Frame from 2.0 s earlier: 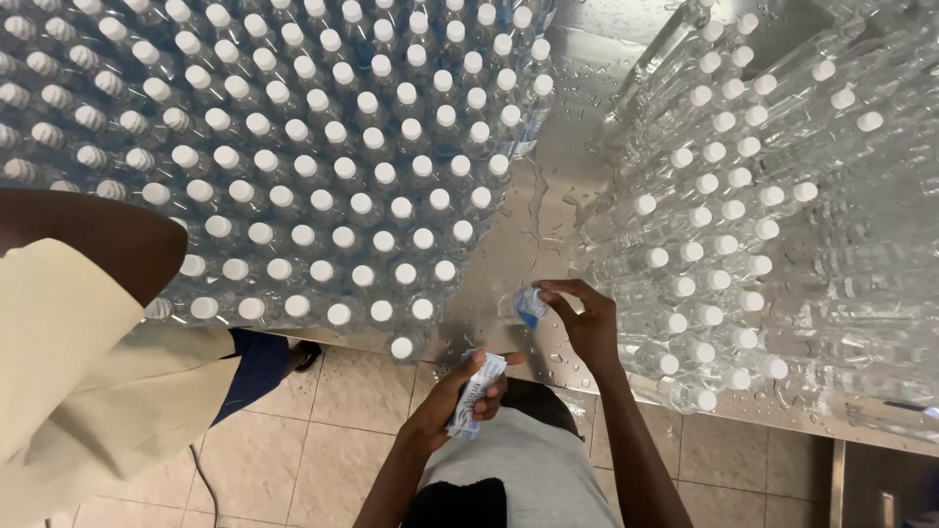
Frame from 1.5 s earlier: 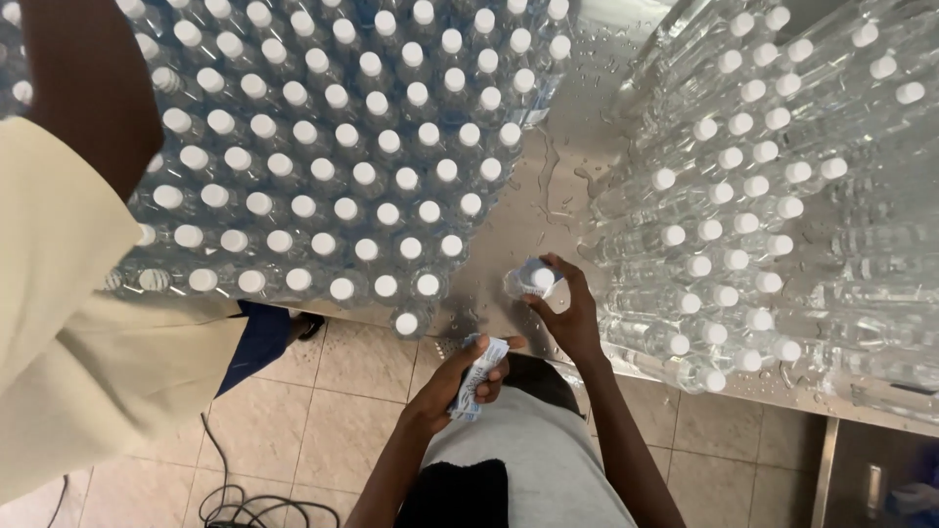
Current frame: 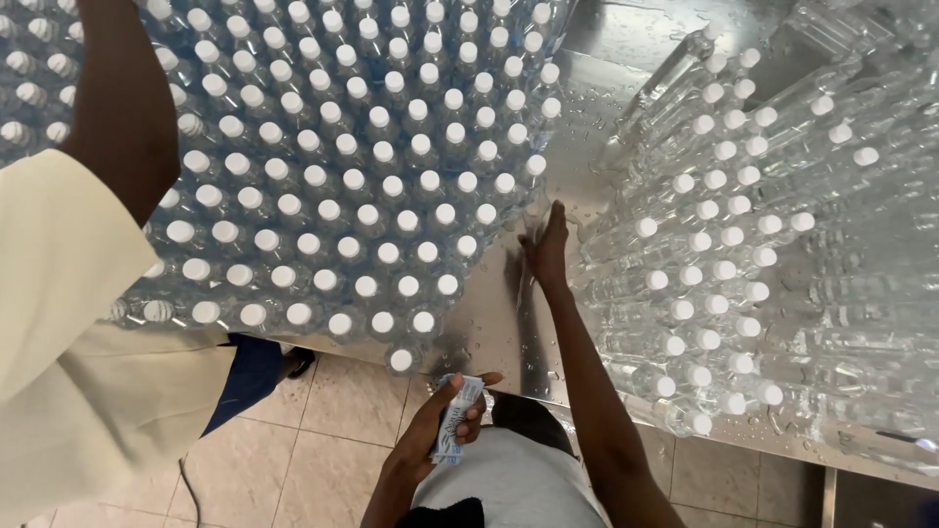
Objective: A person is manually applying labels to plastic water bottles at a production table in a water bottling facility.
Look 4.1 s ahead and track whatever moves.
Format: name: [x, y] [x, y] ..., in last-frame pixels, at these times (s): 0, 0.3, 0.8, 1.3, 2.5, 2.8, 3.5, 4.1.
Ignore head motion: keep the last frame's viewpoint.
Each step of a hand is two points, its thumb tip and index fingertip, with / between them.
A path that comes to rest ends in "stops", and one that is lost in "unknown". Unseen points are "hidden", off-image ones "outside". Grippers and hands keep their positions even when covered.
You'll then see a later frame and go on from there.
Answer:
stack of blue and white labels: [458, 418] [474, 417] [472, 411] [491, 422] [460, 428] [456, 434] [450, 432] [481, 419]
clear white-capped water bottle: [622, 239] [619, 234] [539, 303] [531, 326] [527, 325] [526, 325] [520, 217] [526, 223]
blue and white label sleeve: hidden hidden hidden [512, 389] [527, 322] [517, 324] hidden hidden
left hand: [460, 375]/[500, 376] [481, 375]/[518, 381] [482, 368]/[521, 380] [505, 378]/[516, 405] [464, 383]/[506, 391] [460, 391]/[502, 400] [452, 385]/[499, 392] [492, 377]/[531, 391]
right hand: [521, 235]/[558, 200] [628, 222]/[654, 221] [539, 302]/[552, 284] [507, 403]/[509, 371] [520, 344]/[552, 298] [511, 339]/[531, 321] [501, 237]/[530, 216] [639, 277]/[654, 284]

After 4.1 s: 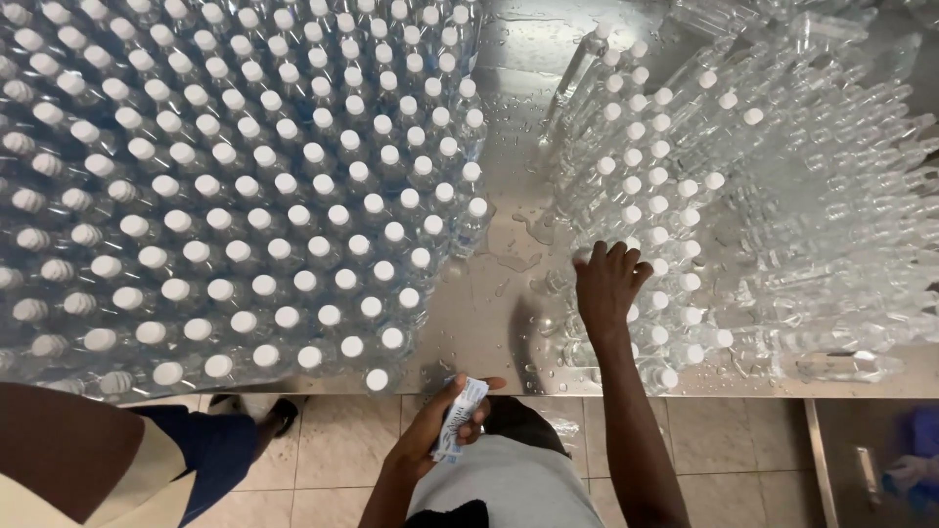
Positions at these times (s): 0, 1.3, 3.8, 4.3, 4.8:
stack of blue and white labels: [459, 419] [483, 403] hidden hidden [304, 470]
clear white-capped water bottle: [569, 268] [497, 324] [499, 323] [452, 262] [450, 260]
blue and white label sleeve: hidden [499, 382] [492, 326] hidden hidden
left hand: [462, 376]/[503, 384] [485, 353]/[514, 383] unknown
right hand: [586, 260]/[599, 263] [512, 370]/[506, 355] [482, 333]/[496, 341] [436, 290]/[453, 261] [611, 316]/[634, 305]

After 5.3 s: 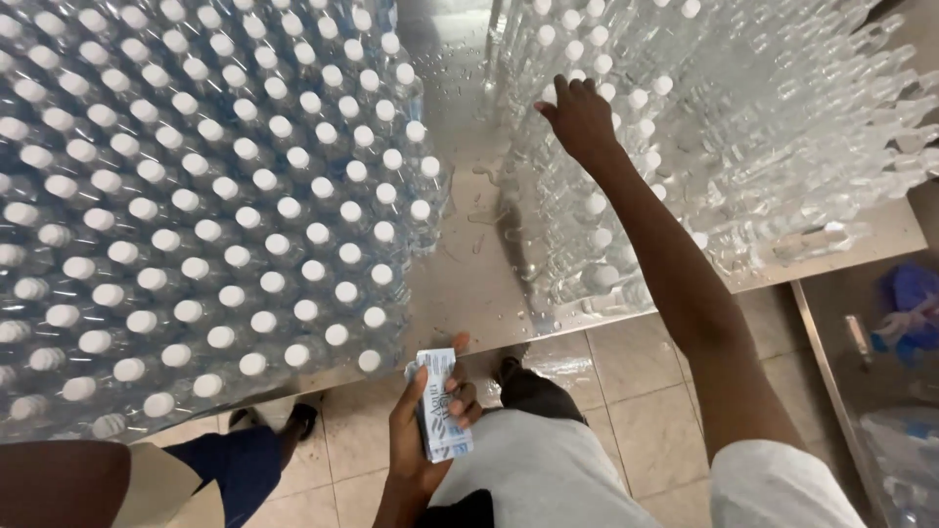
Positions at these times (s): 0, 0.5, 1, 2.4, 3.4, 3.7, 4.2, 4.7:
stack of blue and white labels: [442, 403] [458, 379] [495, 366] [462, 382] [450, 400] [449, 401] [459, 387] [460, 367]
clear white-capped water bottle: [536, 117] [504, 168] [490, 272] [482, 271] [479, 272] [408, 266] stops
clear white-capped water bottle: hidden hidden [585, 281] [585, 281] [585, 281] [585, 281] [576, 287] [480, 274]
left hand: [426, 370]/[464, 340] [431, 351]/[479, 322] [477, 330]/[519, 322] [450, 352]/[482, 343] [437, 370]/[467, 366] [434, 372]/[466, 360] [447, 358]/[481, 349] [448, 335]/[488, 336]
right hand: [536, 110]/[556, 91] [501, 166]/[507, 149] [496, 286]/[490, 257] [483, 291]/[507, 251] [462, 296]/[479, 281] [414, 298]/[427, 247] [578, 285]/[594, 261] [479, 278]/[488, 255]

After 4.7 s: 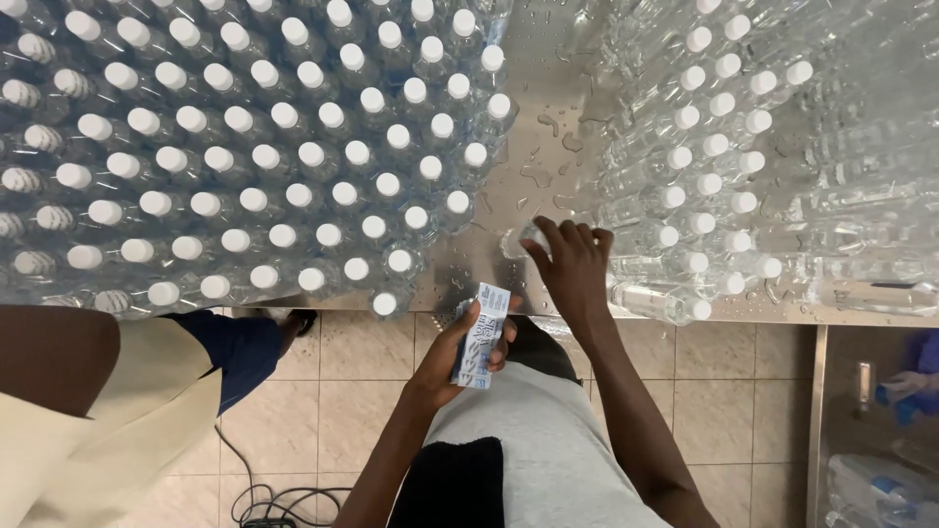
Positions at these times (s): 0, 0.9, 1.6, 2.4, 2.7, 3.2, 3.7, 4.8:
stack of blue and white labels: [481, 336] [479, 327] [475, 327] [457, 348] [455, 353] [477, 340] [498, 348] [474, 333]
clear white-capped water bottle: [524, 241] [510, 230] [512, 231] [498, 242] [445, 257] stops
clear white-capped water bottle: hidden hidden [635, 237] [635, 237] [635, 237] [636, 244] [526, 249] [501, 249]
blue and white label sleeve: hidden [531, 266] [511, 232] [491, 245] hidden hidden hidden hidden
left hand: [478, 301]/[518, 311] [475, 291]/[519, 295] [472, 291]/[511, 292] [451, 315]/[486, 315] [446, 318]/[483, 317] [474, 306]/[514, 307] [499, 310]/[544, 320] [471, 303]/[516, 304]
right hand: [522, 245]/[539, 222] [542, 248]/[538, 231] [513, 260]/[543, 209] [485, 268]/[497, 226] [447, 280]/[473, 233] [638, 238]/[668, 228] [525, 257]/[541, 239] [543, 237]/[541, 227]

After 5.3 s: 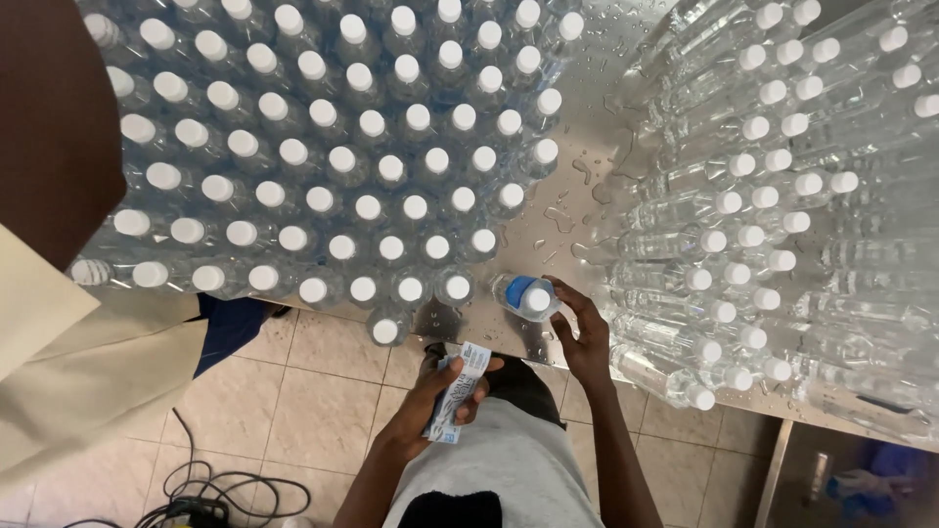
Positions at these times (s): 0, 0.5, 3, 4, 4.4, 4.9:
stack of blue and white labels: [458, 393] [456, 395] [524, 304] [506, 343] [488, 321] [484, 312]
clear white-capped water bottle: hidden hidden [608, 137] [604, 165] [604, 165] [605, 151]
blue and white label sleeve: hidden hidden hidden [537, 318] [597, 195] [600, 153]
left hand: [460, 361]/[499, 363] [458, 366]/[497, 368] [510, 294]/[553, 296] [519, 304]/[560, 325] [495, 276]/[541, 290] [489, 267]/[531, 281]
right hand: [552, 315]/[555, 290] [518, 317]/[550, 262] [609, 138]/[618, 125] [557, 299]/[558, 291] [618, 186]/[616, 175] [618, 171]/[633, 148]

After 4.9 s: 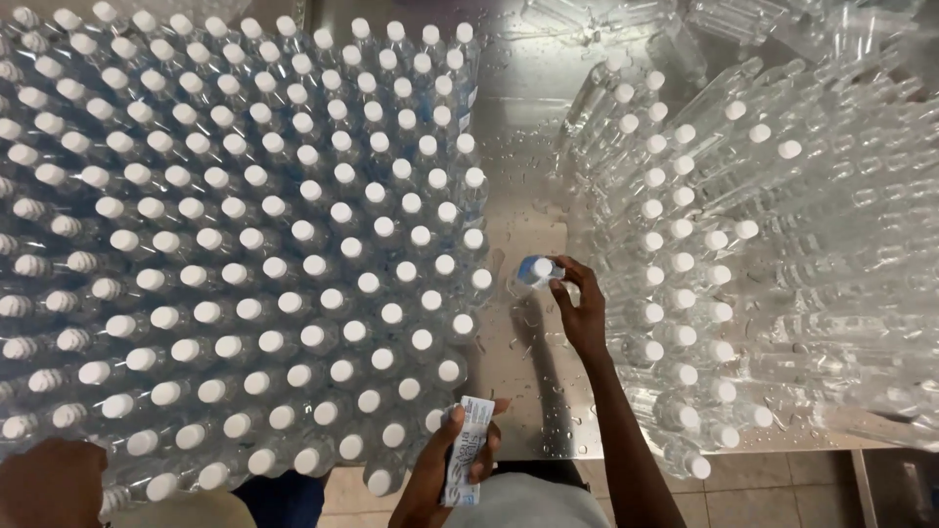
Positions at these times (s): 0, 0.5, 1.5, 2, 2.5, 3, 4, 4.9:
stack of blue and white labels: [468, 450] [470, 456] hidden hidden [462, 420] [479, 431] [485, 463] [476, 466]
clear white-capped water bottle: [534, 273] [531, 276] [506, 195] [472, 131] stops
clear white-capped water bottle: hidden hidden [604, 151] [604, 151] [587, 154] [518, 279] [516, 296] [516, 296]
blue and white label sleeve: [534, 270] [530, 277] [503, 210] hidden hidden hidden hidden hidden
blue and white label sleeve: hidden hidden hidden hidden hidden hidden [533, 390] [530, 279]
right hand: [554, 281]/[561, 258] [522, 295]/[556, 248] [489, 220]/[519, 197] [504, 163]/[513, 119] [588, 137]/[601, 130] [513, 281]/[515, 277] [548, 367]/[532, 357] [556, 280]/[553, 270]

